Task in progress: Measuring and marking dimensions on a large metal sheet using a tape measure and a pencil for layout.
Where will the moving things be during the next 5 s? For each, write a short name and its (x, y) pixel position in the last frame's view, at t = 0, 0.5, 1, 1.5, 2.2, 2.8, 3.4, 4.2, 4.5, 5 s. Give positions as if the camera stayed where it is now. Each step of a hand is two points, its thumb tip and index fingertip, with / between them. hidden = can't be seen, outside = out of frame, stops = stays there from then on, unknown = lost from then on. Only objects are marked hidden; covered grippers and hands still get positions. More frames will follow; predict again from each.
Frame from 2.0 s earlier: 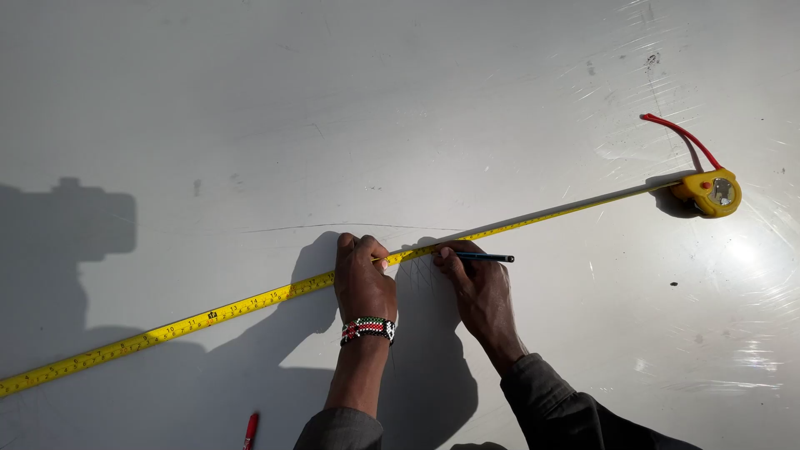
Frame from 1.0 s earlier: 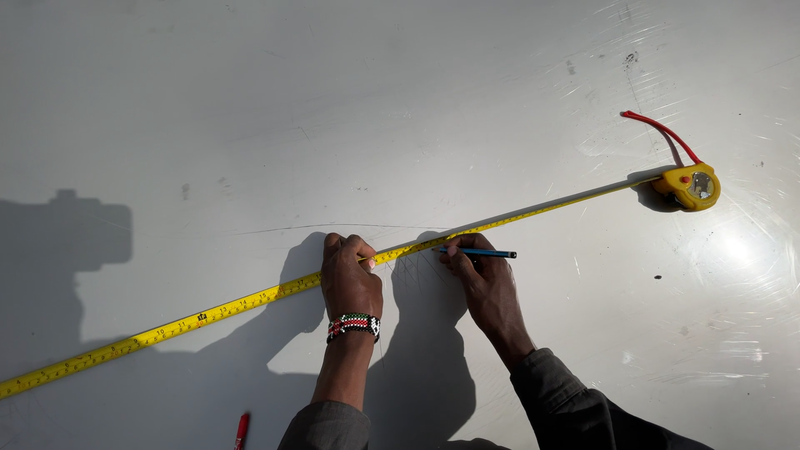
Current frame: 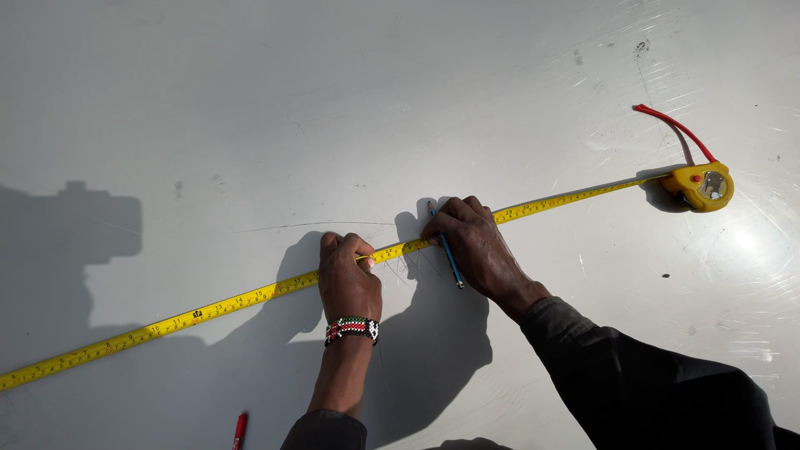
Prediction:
yellow tape measure with red strap: (704, 186) (702, 185) (697, 186) (684, 190) (675, 192) (697, 188) stops
blue pencil: (445, 245) (444, 248) (440, 249) (440, 248) (439, 247) (454, 237) (461, 270) (478, 261) stops
left hand: (366, 260)/(371, 256) (404, 248)/(405, 246) stops
right hand: (428, 238)/(425, 236) (431, 236)/(426, 242) (429, 238)/(423, 242) (426, 239)/(424, 243) (426, 238)/(420, 242) (433, 232)/(427, 213) (436, 256)/(438, 256) (458, 246)/(455, 249) stops

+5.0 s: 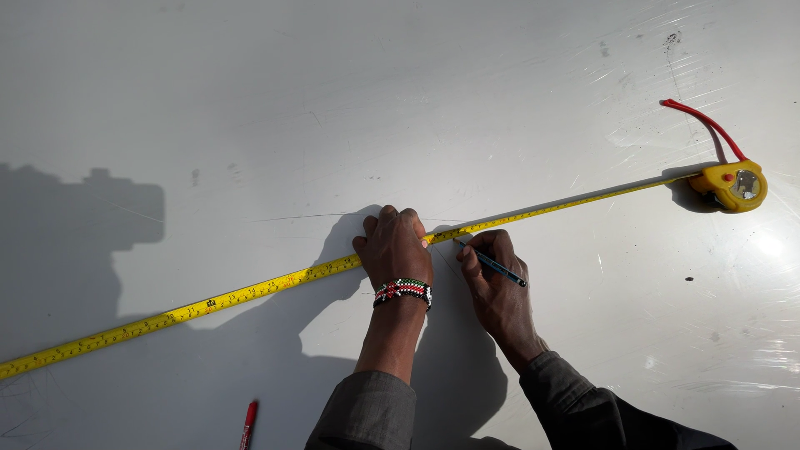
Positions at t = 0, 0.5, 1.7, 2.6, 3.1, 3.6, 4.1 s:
blue pencil: (491, 262) (506, 257) (514, 243) (524, 242) (526, 240) (522, 236) (518, 235)
right hand: (469, 244)/(470, 247) (486, 241)/(484, 242) (483, 236)/(472, 235) (490, 231)/(479, 228) (496, 229)/(484, 229) (493, 238)/(484, 247) (486, 224)/(480, 230)

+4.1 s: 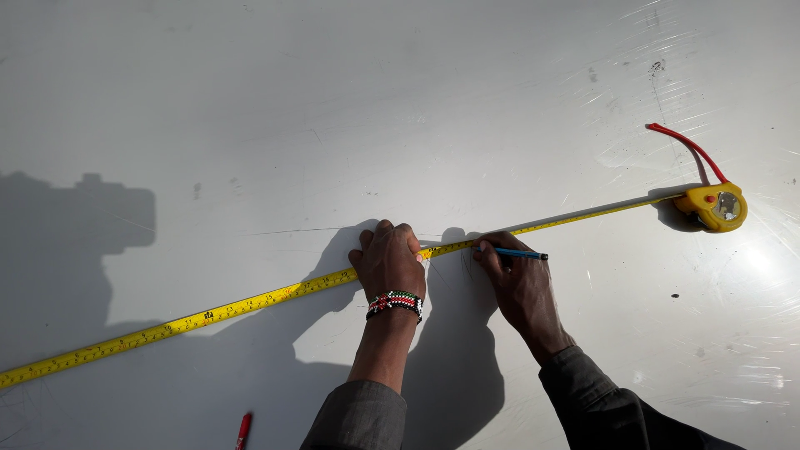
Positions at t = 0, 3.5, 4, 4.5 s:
yellow tape measure with red strap: (718, 206) hidden hidden outside
blue pencil: (510, 252) hidden hidden outside

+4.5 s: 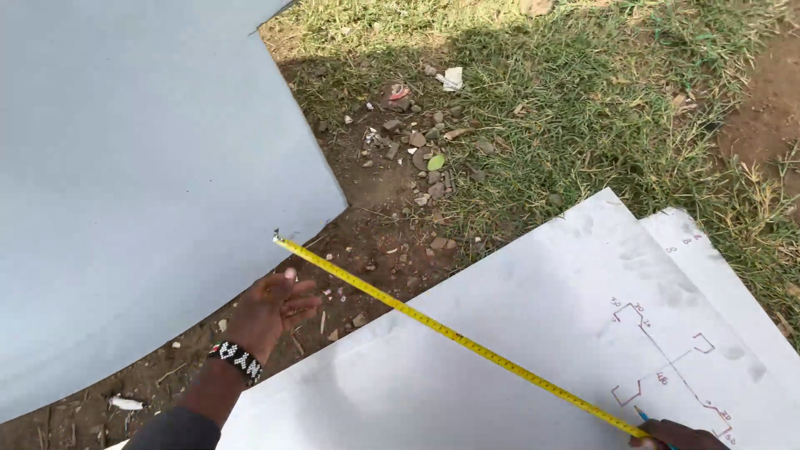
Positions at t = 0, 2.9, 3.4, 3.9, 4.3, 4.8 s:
yellow tape measure with red strap: (460, 339) (668, 145) (691, 155) (669, 171) (659, 179) (647, 179)
blue pencil: (644, 416) (670, 165) (682, 165) (673, 167) (632, 224) (659, 182)
left hand: (300, 272)/(301, 278) (462, 276)/(470, 259) (602, 191)/(598, 189) (583, 200)/(593, 194) (581, 203)/(589, 190) (585, 194)/(585, 196)
right hand: (636, 426)/(631, 441) (666, 174)/(657, 153) (695, 173)/(672, 156) (675, 181)/(661, 155) (638, 229)/(632, 226) (636, 194)/(657, 185)

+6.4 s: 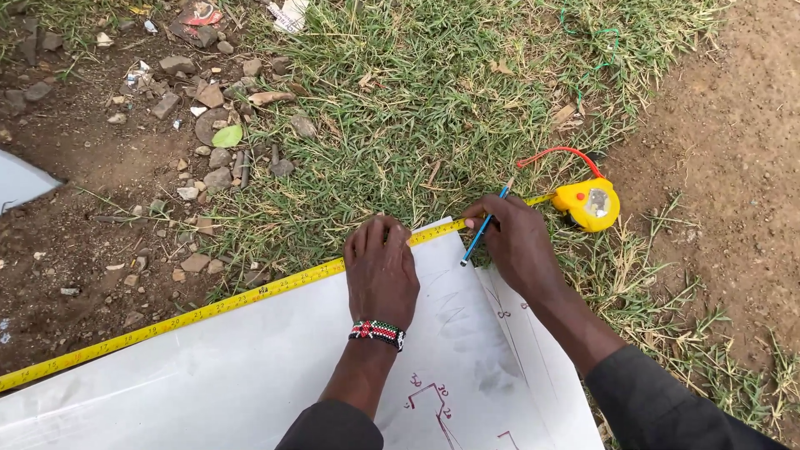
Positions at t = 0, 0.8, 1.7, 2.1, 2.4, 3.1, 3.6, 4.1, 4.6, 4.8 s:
yellow tape measure with red strap: (590, 202) (587, 202) (578, 207) (578, 210) (575, 209) (577, 210) (572, 210) stops
blue pencil: (488, 221) (489, 221) (498, 215) (494, 216) (498, 219) (505, 222) (494, 234) (489, 234) (492, 231) (483, 226)
right hand: (480, 221)/(465, 214) (478, 218)/(466, 213) (499, 216)/(478, 212) (494, 220)/(475, 213) (491, 219)/(478, 212) (488, 227)/(488, 209) (470, 228)/(460, 224) (461, 229)/(452, 230) (464, 227)/(453, 229) (457, 231)/(455, 237)

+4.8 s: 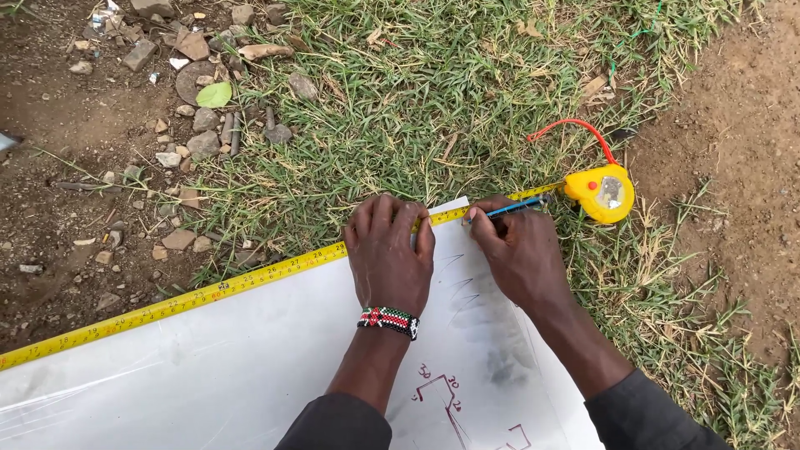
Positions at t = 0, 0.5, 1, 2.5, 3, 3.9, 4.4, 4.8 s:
blue pencil: (505, 209) (515, 214) (515, 203) (491, 232) (492, 231) (471, 220) (473, 217) (470, 226)
left hand: (424, 220)/(424, 220) (421, 222)/(423, 219) (423, 221)/(425, 219) (407, 228)/(410, 219) (403, 231)/(400, 224) stops
right hand: (476, 214)/(471, 219) (487, 210)/(473, 210) (501, 224)/(491, 238) (470, 208)/(464, 204) (467, 208)/(461, 202) (443, 218)/(438, 226) (446, 218)/(434, 229) (440, 221)/(429, 225)

